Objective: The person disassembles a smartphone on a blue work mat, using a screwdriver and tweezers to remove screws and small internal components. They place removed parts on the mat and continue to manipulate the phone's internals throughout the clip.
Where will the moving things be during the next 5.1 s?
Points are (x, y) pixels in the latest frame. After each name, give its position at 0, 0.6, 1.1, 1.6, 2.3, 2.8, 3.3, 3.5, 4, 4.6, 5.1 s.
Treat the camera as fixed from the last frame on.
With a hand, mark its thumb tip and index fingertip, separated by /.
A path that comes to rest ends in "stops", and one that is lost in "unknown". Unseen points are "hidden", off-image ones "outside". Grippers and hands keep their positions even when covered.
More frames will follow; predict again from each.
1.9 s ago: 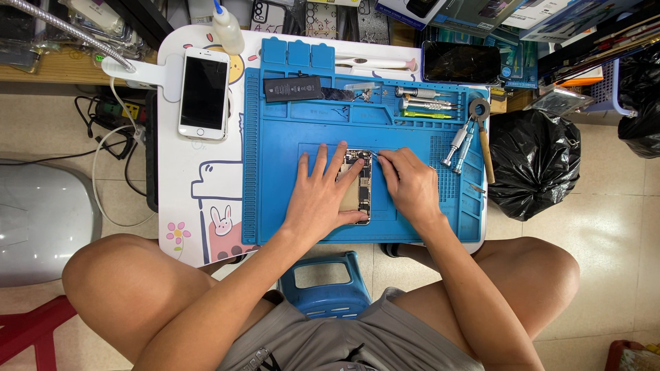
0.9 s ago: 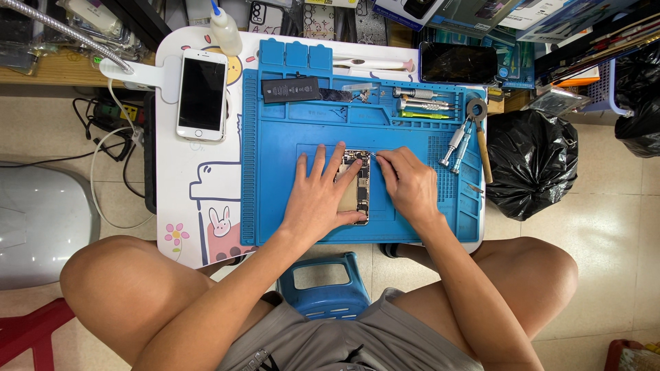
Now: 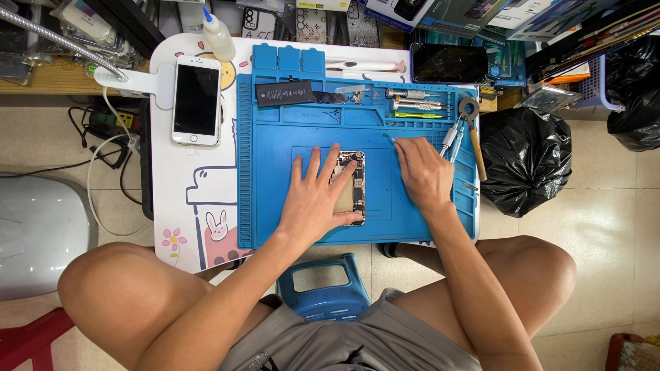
curved metal tweezers: (399, 147) (410, 153) (417, 156) (419, 157) (404, 155) (404, 156) (404, 155) stops
right hand: (396, 143)/(397, 143) (402, 141)/(398, 144) (409, 147)/(405, 149) (411, 147)/(407, 148) (396, 147)/(394, 144) (398, 151)/(398, 147) (396, 148)/(396, 145) (397, 147)/(396, 144) (399, 146)/(397, 142) stops

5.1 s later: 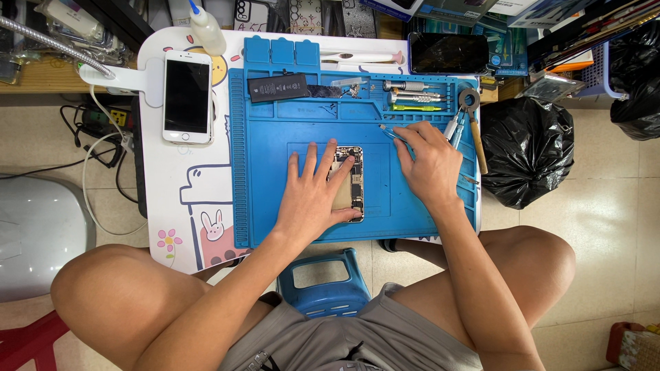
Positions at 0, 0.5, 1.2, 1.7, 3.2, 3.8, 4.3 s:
curved metal tweezers: (405, 145) (407, 144) (407, 143) (407, 142) (407, 144) (384, 165) (386, 168)
right hand: (398, 137)/(395, 131) (402, 136)/(399, 129) (404, 135)/(398, 130) (402, 135)/(398, 129) (400, 137)/(396, 129) (372, 161)/(368, 155) (374, 157)/(369, 156)

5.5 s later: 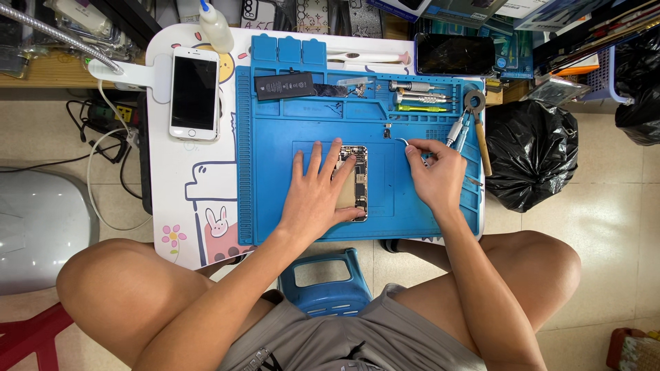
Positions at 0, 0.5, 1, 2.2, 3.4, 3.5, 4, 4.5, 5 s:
curved metal tweezers: (423, 155) (412, 148) (415, 144) (408, 152) (403, 153) (403, 153) (403, 153) (409, 151) (397, 167)
right hand: (413, 148)/(409, 142) (403, 141)/(400, 134) (405, 140)/(401, 136) (399, 146)/(397, 143) (397, 147)/(395, 141) (396, 147)/(394, 141) (399, 145)/(396, 141) (405, 144)/(402, 141) (393, 166)/(394, 160)

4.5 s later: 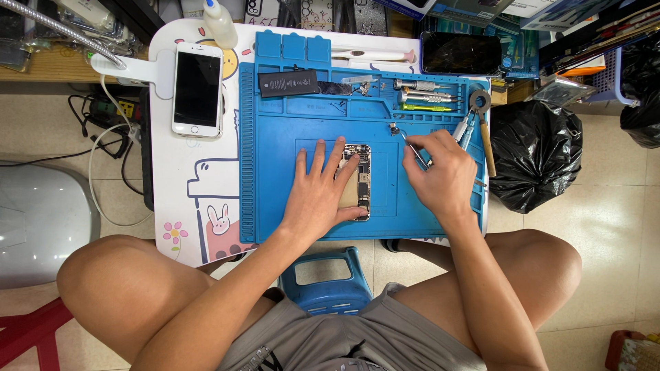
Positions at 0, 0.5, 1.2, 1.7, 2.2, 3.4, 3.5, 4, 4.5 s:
opened smartphone chassis: (354, 182) (354, 182) (351, 184) (351, 188) (344, 195) (352, 190) stops
curved metal tweezers: (416, 153) (403, 168) (428, 182) (428, 182) (428, 182) (428, 182) hidden hidden hidden
blue and silver precision screwdriver: (466, 137) (466, 137) (476, 134) (482, 133) (468, 145) (427, 160) (424, 159) (414, 151) (411, 145)
left hand: (369, 215)/(356, 159) (368, 214)/(355, 155) (366, 219)/(355, 155) (366, 224)/(357, 156) (351, 207)/(343, 154) (356, 193)/(353, 148) (352, 190)/(353, 148) (355, 188)/(347, 149) (348, 189)/(347, 162)
right hand: (410, 144)/(407, 141) (397, 166)/(399, 160) (437, 147)/(439, 149) (458, 141)/(464, 150) (470, 140)/(474, 146) (415, 162)/(411, 156) (410, 161)/(407, 157) (400, 151)/(400, 141) (396, 146)/(402, 138)

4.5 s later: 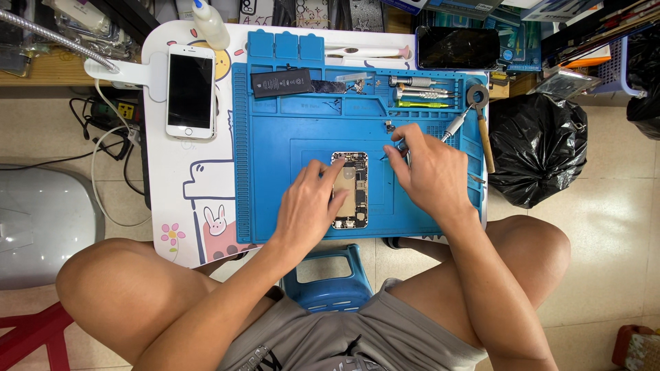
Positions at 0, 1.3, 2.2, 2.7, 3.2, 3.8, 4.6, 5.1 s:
blue and silver precision screwdriver: (400, 148) (379, 153) (377, 155) (376, 152) (360, 157) (365, 154) (356, 159) (369, 155)
left hand: (344, 190)/(343, 162) (369, 206)/(354, 166) (369, 206)/(354, 165) (369, 207)/(353, 166) (369, 206)/(353, 166) (368, 207)/(353, 166) (368, 207)/(353, 167) (364, 210)/(351, 166)
right hand: (392, 146)/(397, 138) (374, 150)/(376, 143) (370, 149)/(373, 149) (367, 146)/(377, 151) (360, 154)/(359, 152) (356, 147)/(359, 139) (359, 156)/(360, 158) (364, 153)/(364, 144)

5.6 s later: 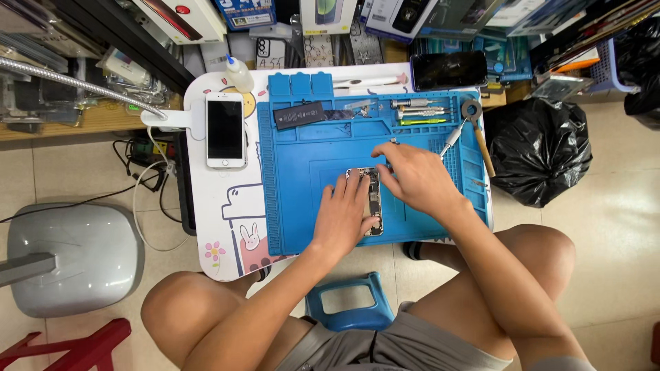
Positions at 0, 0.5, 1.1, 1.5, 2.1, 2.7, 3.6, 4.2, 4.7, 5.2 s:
blue and silver precision screwdriver: (389, 166) (386, 167) (383, 168) (385, 166) (402, 157) (416, 160) (414, 159) (420, 158) (424, 154) (402, 169)
left hand: (377, 220)/(366, 179) (378, 218)/(366, 179) (377, 220)/(366, 180) (378, 219)/(366, 179) (379, 219)/(367, 179) (397, 187)/(374, 157) (398, 184)/(378, 151) (394, 185)/(378, 153) (395, 188)/(375, 156) (378, 214)/(364, 179)
right hand: (377, 161)/(377, 155) (375, 167)/(378, 163) (373, 167)/(375, 159) (374, 164)/(378, 155) (394, 157)/(398, 148) (406, 158)/(410, 152) (404, 158)/(407, 151) (413, 157)/(414, 151) (417, 151)/(420, 142) (395, 168)/(396, 162)

